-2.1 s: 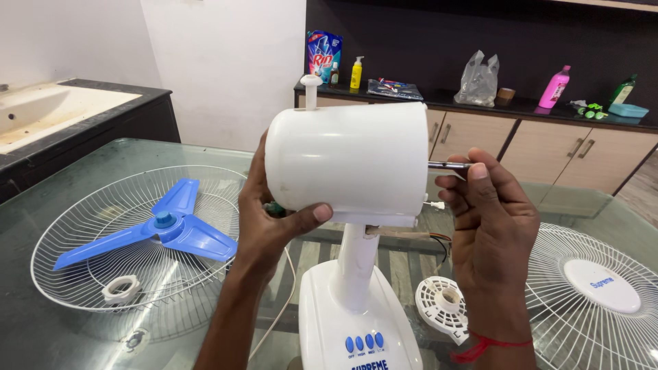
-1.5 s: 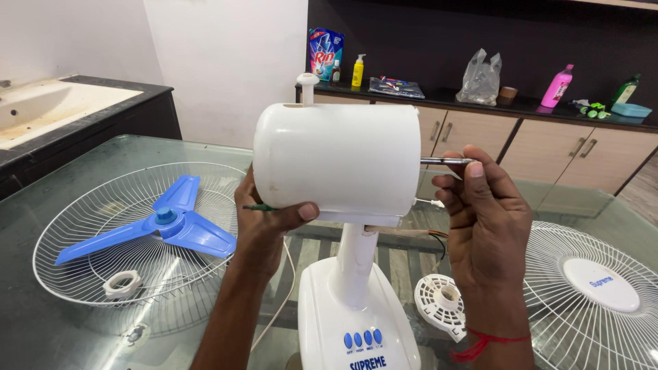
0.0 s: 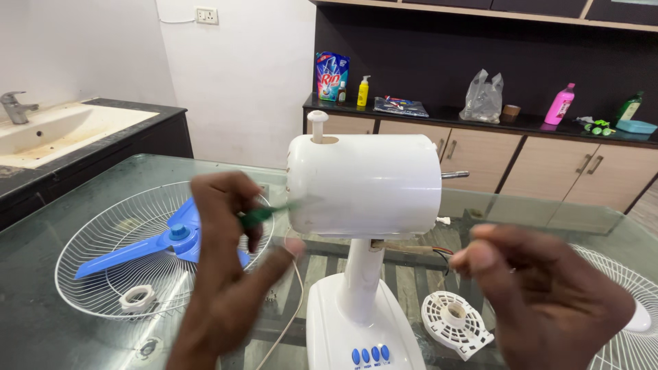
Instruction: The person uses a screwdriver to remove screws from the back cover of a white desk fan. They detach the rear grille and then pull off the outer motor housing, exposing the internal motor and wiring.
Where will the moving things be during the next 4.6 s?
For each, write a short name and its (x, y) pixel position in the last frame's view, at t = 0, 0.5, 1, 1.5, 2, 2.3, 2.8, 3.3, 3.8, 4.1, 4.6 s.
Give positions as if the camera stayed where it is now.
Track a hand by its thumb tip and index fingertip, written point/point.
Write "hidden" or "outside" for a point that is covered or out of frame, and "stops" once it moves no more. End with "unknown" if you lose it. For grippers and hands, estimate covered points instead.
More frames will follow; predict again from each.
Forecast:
green-handled screwdriver: (267, 213) hidden (450, 328) (443, 366) outside (436, 340) stops
left hand: (299, 244)/(253, 195) (414, 287)/(404, 267) (314, 215)/(287, 185) (267, 194)/(265, 185) (265, 194)/(267, 193) (268, 193)/(270, 193) (270, 180)/(269, 183) (275, 145)/(273, 130) (269, 155)/(308, 148) (326, 223)/(342, 215) (379, 267)/(372, 238)
right hand: (475, 248)/(481, 236) (481, 255)/(471, 246) (442, 283)/(441, 289) (439, 335)/(444, 336) (434, 344)/(438, 332) (457, 296)/(468, 299) (497, 240)/(511, 239) (406, 220)/(425, 203) (436, 212)/(489, 169) (443, 215)/(483, 178) (365, 297)/(373, 263)

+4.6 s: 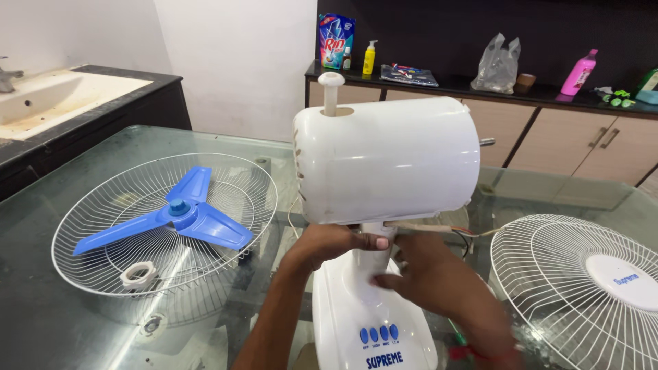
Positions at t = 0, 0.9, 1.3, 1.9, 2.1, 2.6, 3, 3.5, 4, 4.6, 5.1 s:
white desk fan body: (376, 218) (380, 182) (379, 179) (377, 167) (363, 162) (362, 161) (370, 157) (394, 171) (395, 190) (393, 202) (387, 209)
left hand: (386, 247)/(378, 216) (378, 208)/(341, 183) (350, 222)/(341, 184) (363, 218)/(341, 186) (360, 216)/(326, 193) (363, 226)/(324, 184) (361, 230)/(345, 195) (355, 219)/(337, 180) (354, 218)/(336, 181) (356, 219)/(341, 181) (350, 212)/(340, 180)
right hand: (371, 279)/(379, 243) (369, 224)/(368, 204) (415, 240)/(434, 220) (422, 204)/(477, 134) (402, 205)/(460, 132) (410, 198)/(474, 128) (424, 181)/(489, 116) (429, 209)/(482, 140) (415, 256)/(481, 191) (403, 264)/(472, 201) (396, 280)/(476, 201)

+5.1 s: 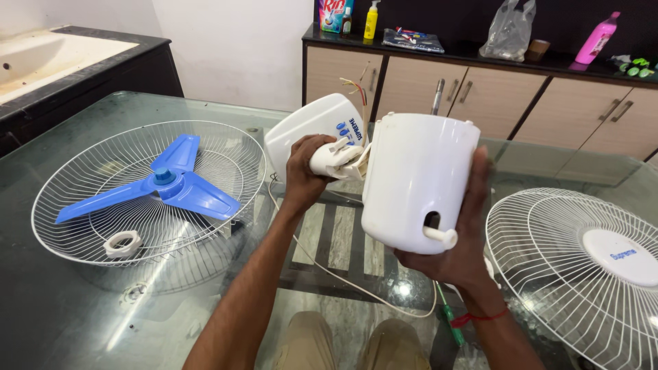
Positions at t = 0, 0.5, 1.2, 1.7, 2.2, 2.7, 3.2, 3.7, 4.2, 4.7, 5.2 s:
white desk fan body: (382, 170) (362, 186) (355, 199) (349, 206) (342, 211) (344, 218) (346, 222) (346, 224) (347, 222) (345, 226) (344, 227)
left hand: (344, 176)/(334, 141) (333, 169)/(330, 140) (329, 183)/(331, 147) (316, 179)/(322, 143) (326, 250)/(328, 217) (376, 294)/(350, 223) (376, 293)/(350, 226) (373, 286)/(352, 235) (389, 284)/(348, 232) (384, 292)/(356, 235) (382, 293)/(353, 236)
right hand: (390, 244)/(482, 158) (367, 272)/(434, 208) (398, 265)/(393, 221) (378, 283)/(390, 220) (384, 271)/(388, 218) (381, 295)/(390, 264) (406, 284)/(408, 258) (368, 322)/(380, 312) (376, 316)/(385, 314) (377, 321)/(383, 325) (374, 327)/(386, 324)

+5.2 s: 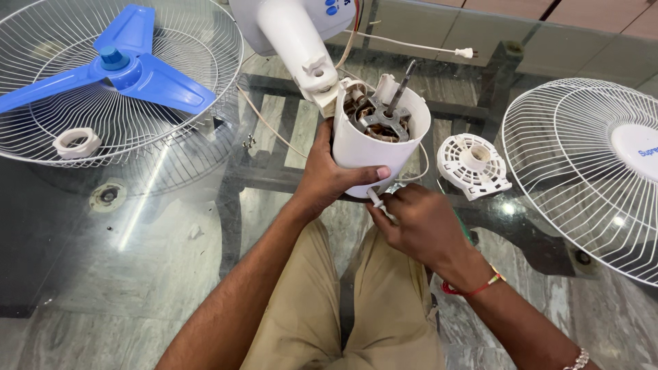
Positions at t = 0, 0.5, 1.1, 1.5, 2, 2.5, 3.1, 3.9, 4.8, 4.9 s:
white desk fan body: (341, 101) (341, 97) (343, 91) (357, 97) (363, 97) (345, 89) (340, 61) (338, 41) (335, 39) (341, 37)
left hand: (384, 173)/(352, 115) (386, 169)/(353, 113) (392, 166)/(358, 100) (398, 170)/(363, 118) (346, 121)/(378, 115) (304, 92)/(359, 87) (314, 43)/(351, 59) (301, 21)/(342, 19) outside outside
right hand: (372, 210)/(385, 207) (377, 194)/(370, 213) (375, 194)/(374, 214) (385, 208)/(402, 219) (387, 204)/(403, 208) (362, 160)/(391, 173) (353, 124)/(383, 141) (354, 109)/(391, 119) (351, 104)/(367, 103) (366, 96)/(386, 91)

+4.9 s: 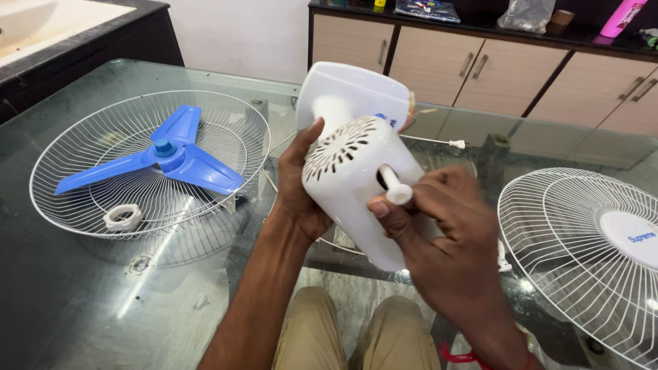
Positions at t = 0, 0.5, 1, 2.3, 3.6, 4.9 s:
white desk fan body: (352, 164) (375, 166) (359, 168) (363, 171) (342, 177) (353, 193)
left hand: (315, 118)/(366, 124) (322, 113)/(375, 117) (330, 123)/(369, 131) (346, 206)/(360, 156) (331, 208)/(339, 175) (349, 273)/(360, 215)
right hand: (371, 212)/(386, 206) (404, 192)/(454, 161) (392, 191)/(413, 170) (399, 192)/(429, 175) (355, 231)/(365, 229) (377, 292)/(363, 285)

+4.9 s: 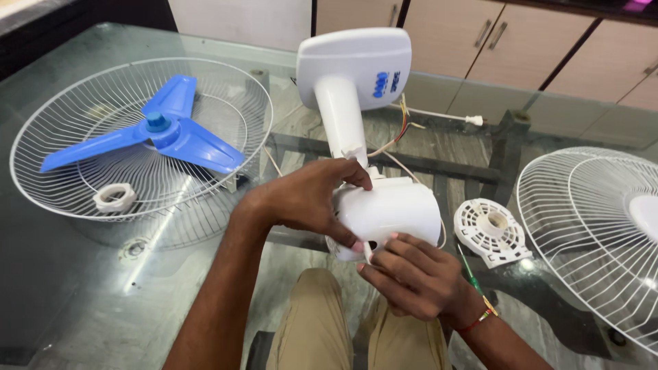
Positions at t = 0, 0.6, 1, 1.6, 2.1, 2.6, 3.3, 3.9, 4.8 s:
left hand: (351, 250)/(363, 188) (413, 248)/(395, 175) (406, 265)/(392, 183) (399, 246)/(399, 183) (403, 246)/(401, 186) (384, 224)/(393, 196) (385, 222)/(395, 193) (382, 223)/(386, 193) (352, 265)/(355, 243)
right hand: (380, 270)/(365, 263) (379, 277)/(390, 276) (383, 271)/(351, 304) (379, 268)/(357, 293) (369, 278)/(367, 286) (355, 274)/(379, 280) (377, 259)/(357, 298) (362, 276)/(383, 281) (367, 260)/(364, 284)

